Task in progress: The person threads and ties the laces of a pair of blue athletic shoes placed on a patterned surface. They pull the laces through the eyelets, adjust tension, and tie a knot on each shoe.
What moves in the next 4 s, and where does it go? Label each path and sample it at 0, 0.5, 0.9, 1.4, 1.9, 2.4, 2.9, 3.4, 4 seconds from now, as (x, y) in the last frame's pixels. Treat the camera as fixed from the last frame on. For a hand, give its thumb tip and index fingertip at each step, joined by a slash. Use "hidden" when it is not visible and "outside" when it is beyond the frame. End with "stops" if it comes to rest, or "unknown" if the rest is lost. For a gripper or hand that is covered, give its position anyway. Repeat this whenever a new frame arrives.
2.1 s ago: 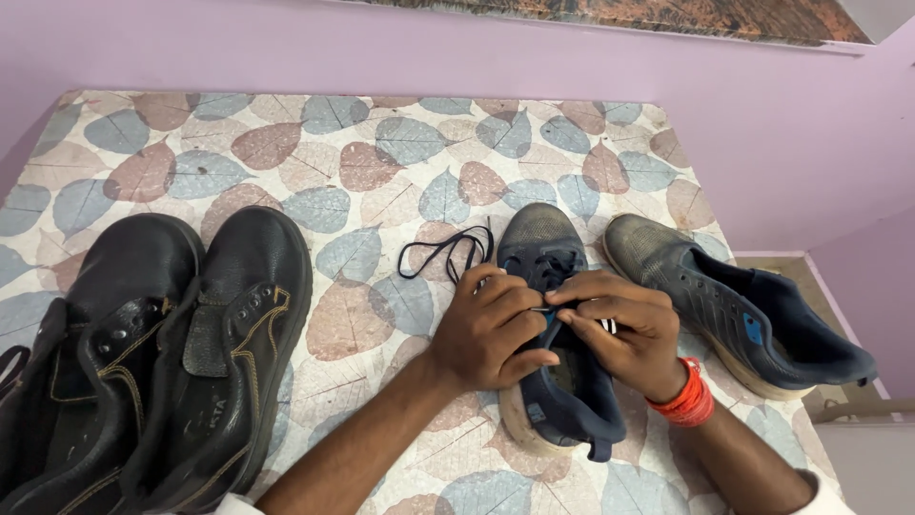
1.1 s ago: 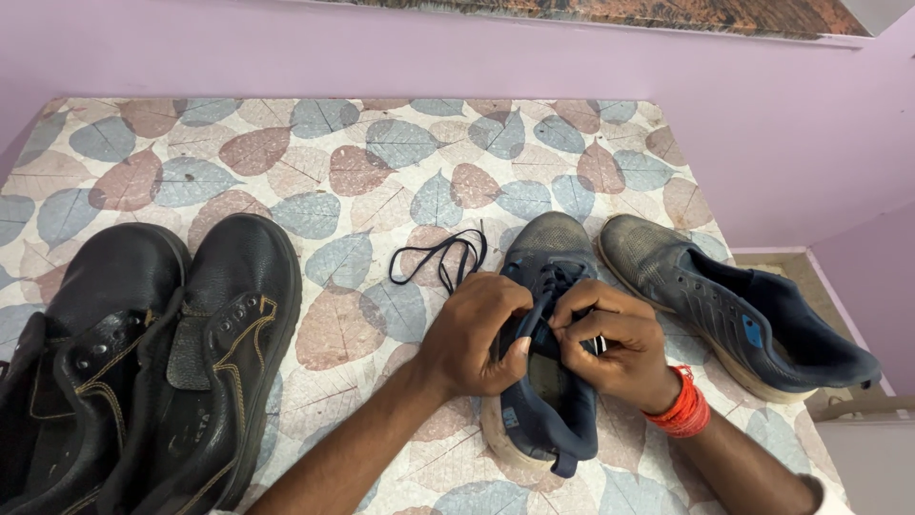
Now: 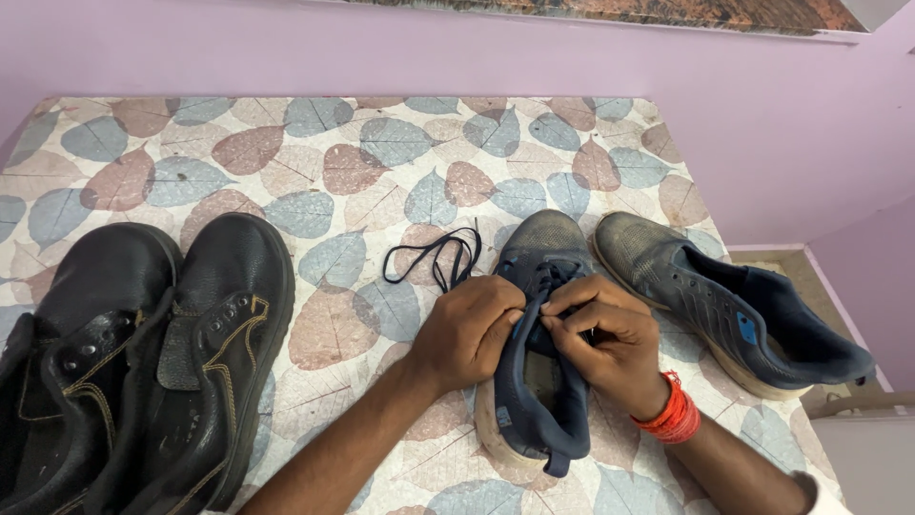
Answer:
navy shoelace: (555, 280) (554, 280) (551, 282) (493, 277) (549, 275) (488, 269) (543, 287) (537, 285) (481, 257)
left hand: (518, 309)/(519, 309) (525, 315)/(524, 309) (520, 314)/(526, 304) (413, 239)/(427, 238) (526, 313)/(520, 297) (409, 233)/(409, 215) (512, 291)/(504, 291) (507, 293)/(499, 298) (422, 238)/(400, 183)
right hand: (551, 325)/(564, 339) (547, 331)/(571, 349) (537, 338)/(569, 356) (596, 306)/(561, 288) (603, 305)/(565, 291) (605, 305)/(563, 293) (567, 340)/(557, 293) (572, 336)/(566, 299) (571, 333)/(552, 305)

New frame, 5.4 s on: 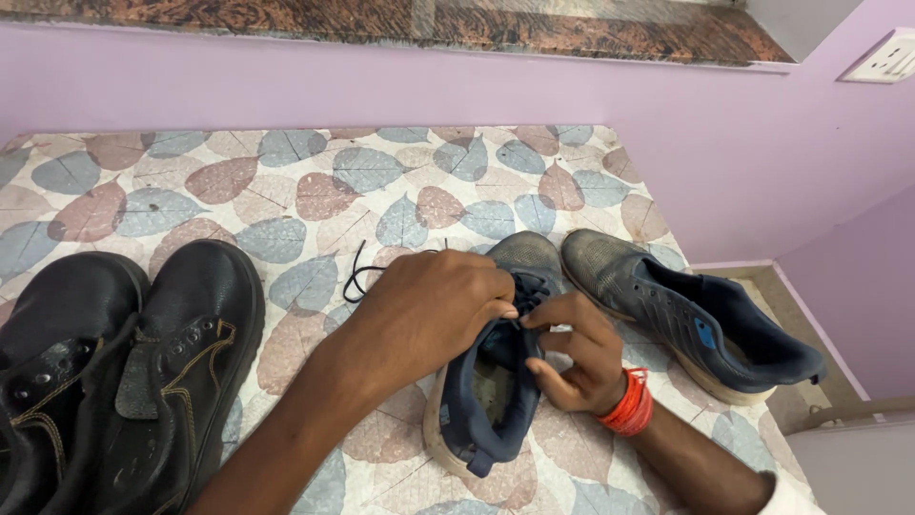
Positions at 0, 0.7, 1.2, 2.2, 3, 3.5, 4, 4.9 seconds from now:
blue athletic shoe: (495, 358) (497, 366) (503, 367) (496, 366) (494, 358) (491, 358) (491, 358) (495, 334)
navy shoelace: (526, 296) (530, 293) (527, 290) (527, 295) (534, 306) (518, 301) (556, 316) (504, 290)
left hand: (508, 319)/(490, 314) (506, 343)/(514, 333) (509, 339)/(506, 343) (525, 342)/(536, 317) (496, 405)/(532, 317) (478, 355)/(481, 329) (503, 378)/(533, 304) (440, 318)/(428, 335)
right hand: (532, 358)/(546, 343) (538, 352)/(563, 355) (557, 348)/(582, 356) (542, 348)/(528, 345) (579, 321)/(555, 323) (536, 339)/(541, 340) (624, 277)/(601, 281) (562, 309)/(561, 322)

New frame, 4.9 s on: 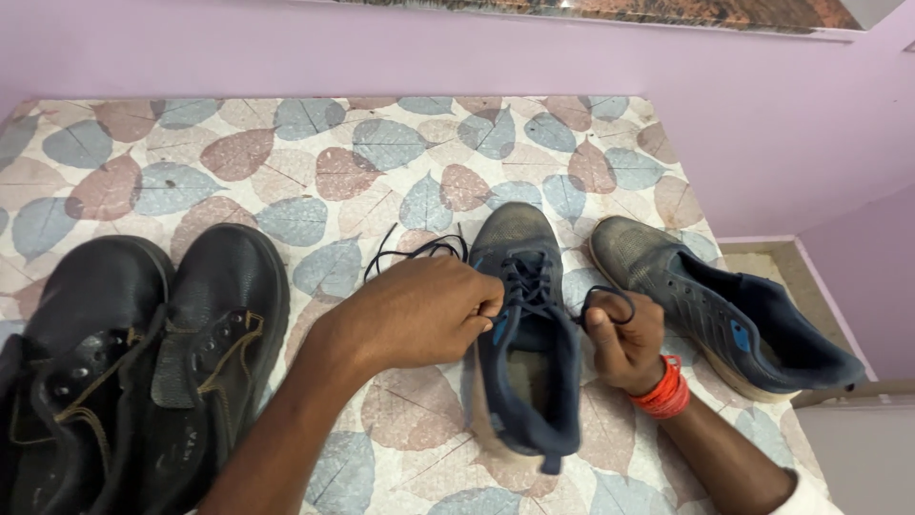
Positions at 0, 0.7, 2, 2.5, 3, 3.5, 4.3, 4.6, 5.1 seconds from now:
blue athletic shoe: (523, 335) (541, 350) (550, 347) stops
navy shoelace: (535, 290) (549, 294) (574, 288) (598, 276) (595, 271) (576, 275) (523, 285) (520, 285) (530, 285)
left hand: (469, 320)/(458, 339) (532, 312)/(482, 322) (568, 265)/(562, 264) (591, 291)/(577, 295) (573, 262)/(565, 271) (552, 268)/(555, 266) (372, 227)/(358, 237) (417, 257)/(409, 242) (475, 298)/(465, 303)
right hand: (592, 310)/(590, 321) (655, 229)/(639, 242) (613, 304)/(583, 287) (617, 241)/(593, 227) (618, 252)/(597, 242) (612, 291)/(591, 280) (626, 283)/(667, 296) (610, 294)/(597, 248) (575, 300)/(569, 288)

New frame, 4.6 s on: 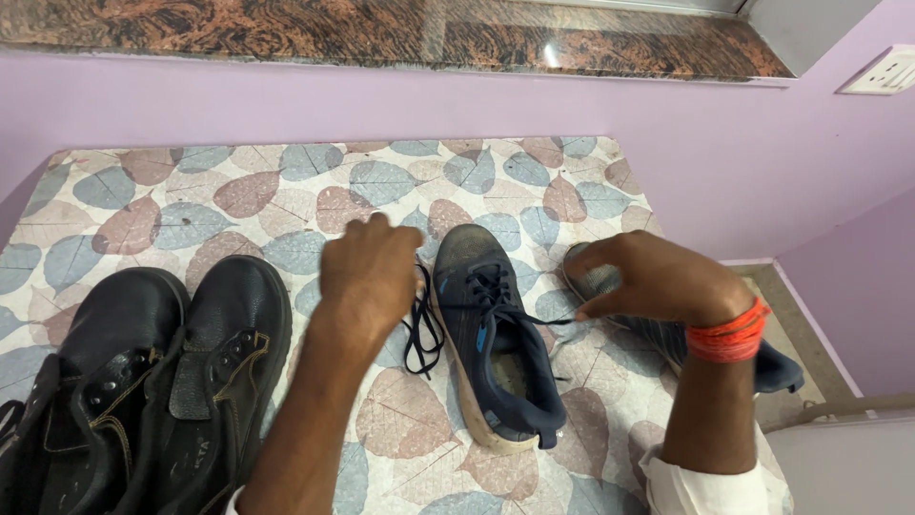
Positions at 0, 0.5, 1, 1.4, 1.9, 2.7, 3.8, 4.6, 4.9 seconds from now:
navy shoelace: (500, 308) (509, 307) (497, 306) (509, 310) (525, 314) (530, 300) (515, 297) stops
left hand: (410, 284)/(403, 271) (461, 320)/(452, 324) (466, 304)/(430, 317) (446, 302)/(411, 324) (521, 288)/(509, 309) (522, 303)/(535, 296) (503, 296)/(516, 275) (514, 316)/(514, 288) (507, 306)/(510, 268)
right hand: (578, 315)/(567, 275) (546, 320)/(542, 310) (547, 315)/(536, 293) (575, 310)/(591, 317) (572, 312)/(588, 317) (553, 275)/(548, 262) (524, 253)/(528, 279) (524, 298)/(517, 278) (527, 295)/(546, 281)

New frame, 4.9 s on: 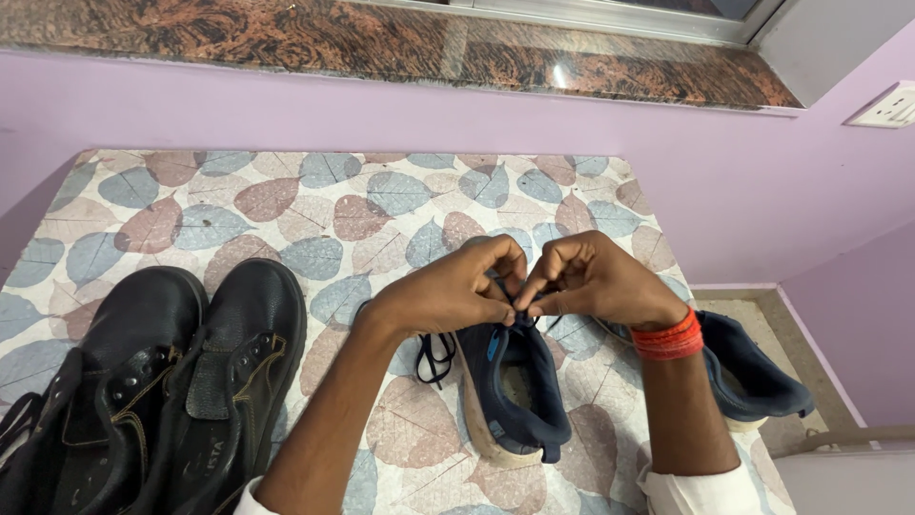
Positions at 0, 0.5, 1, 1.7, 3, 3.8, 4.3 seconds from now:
blue athletic shoe: (509, 355) (509, 355) (509, 355) (509, 355) (555, 339) (560, 330) (560, 330)
navy shoelace: (520, 308) (527, 303) (524, 312) (519, 318) (560, 298) stops
dark shoelace: (432, 353) (432, 353) (432, 353) (432, 353) (432, 353) (434, 353) (465, 349)
left hand: (516, 315)/(519, 278) (526, 319)/(517, 300) (530, 294)/(525, 287) (490, 296)/(498, 285) (512, 308)/(491, 290) (449, 285)/(432, 276) (458, 270)/(453, 267)
right hand: (535, 306)/(555, 292) (531, 309)/(527, 289) (538, 319)/(533, 302) (573, 396)/(564, 381) (592, 304)/(577, 284) (691, 305)/(678, 274) (747, 317)/(748, 288)

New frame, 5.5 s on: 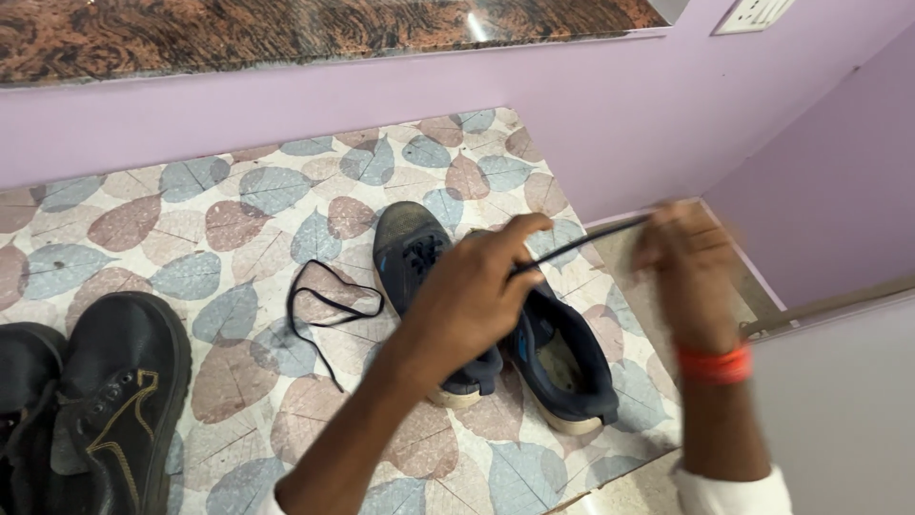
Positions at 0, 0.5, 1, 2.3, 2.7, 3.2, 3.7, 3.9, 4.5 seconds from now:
blue athletic shoe: (552, 343) (552, 343) (552, 343) (552, 343) (544, 327) (512, 334) stops
dark shoelace: (429, 293) (541, 311) (532, 278) (596, 242) (589, 248) (531, 265) (514, 274) stops
left hand: (535, 275)/(544, 232) (434, 206)/(442, 191) (529, 256)/(532, 222) (495, 358)/(499, 318) (532, 372)/(560, 314) (469, 323)/(477, 308) (466, 313)/(469, 314) (473, 313)/(490, 292) (483, 317)/(489, 309)

